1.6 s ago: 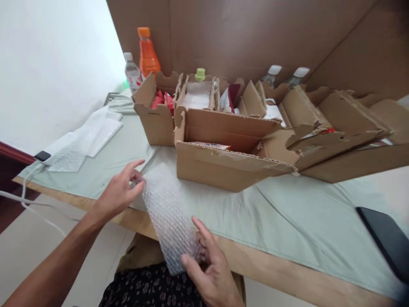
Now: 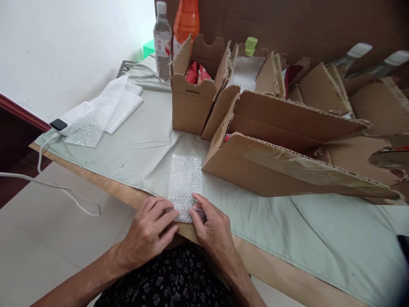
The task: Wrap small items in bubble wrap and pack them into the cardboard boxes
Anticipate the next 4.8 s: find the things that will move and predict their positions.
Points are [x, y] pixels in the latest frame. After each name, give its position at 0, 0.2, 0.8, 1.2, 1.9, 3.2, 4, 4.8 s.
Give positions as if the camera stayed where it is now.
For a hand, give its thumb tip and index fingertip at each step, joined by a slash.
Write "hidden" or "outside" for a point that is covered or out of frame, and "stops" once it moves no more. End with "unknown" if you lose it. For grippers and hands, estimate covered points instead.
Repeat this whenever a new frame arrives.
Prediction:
clear bubble wrap sheet: [186, 188] [186, 189] [188, 194] [188, 200] [190, 214] outside [312, 145] [315, 202]
open cardboard box with red snack packets: [286, 152] [286, 152] [286, 152] [286, 152] [286, 152] [286, 152] [286, 152] [298, 230]
left hand: [173, 218]/[180, 214] [173, 214]/[178, 213] [173, 201]/[175, 198] [172, 209]/[180, 198] [192, 225]/[195, 204] [237, 170]/[273, 133] [232, 169]/[225, 125] [219, 228]/[211, 204]
right hand: [195, 207]/[190, 195] [201, 220]/[198, 205] [202, 220]/[194, 211] [203, 215]/[196, 208] [202, 225]/[195, 216] outside [408, 142]/[371, 128] [315, 259]/[310, 250]

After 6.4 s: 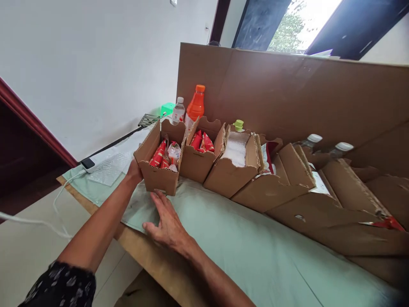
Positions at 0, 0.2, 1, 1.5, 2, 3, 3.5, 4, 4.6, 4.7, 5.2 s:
open cardboard box with red snack packets: [161, 159] [162, 157] [167, 142] [163, 143] stops
clear bubble wrap sheet: hidden hidden hidden hidden hidden outside hidden hidden [282, 276] [259, 269] [251, 267]
left hand: [146, 143]/[153, 143] [144, 178]/[148, 166] [159, 163]/[159, 154] [156, 164]/[149, 153] [175, 199]/[170, 180] [236, 259]/[245, 247] [236, 259]/[246, 247] [236, 259]/[245, 247] [265, 252]/[266, 252] [264, 256]/[262, 252] [244, 231]/[242, 229]
right hand: [144, 228]/[149, 195] [170, 212]/[165, 200] [166, 203]/[167, 183] [166, 201]/[166, 184] outside/[137, 294] outside unknown

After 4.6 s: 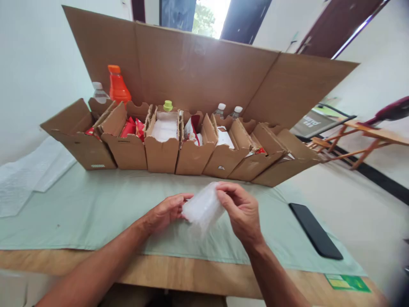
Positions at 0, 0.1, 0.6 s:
clear bubble wrap sheet: [203, 209] [190, 213] [187, 215]
left hand: [185, 197]/[195, 198] [186, 200]/[193, 200] [172, 190]/[177, 189]
right hand: [217, 191]/[215, 190] [204, 193]/[202, 188] [200, 201]/[202, 204]

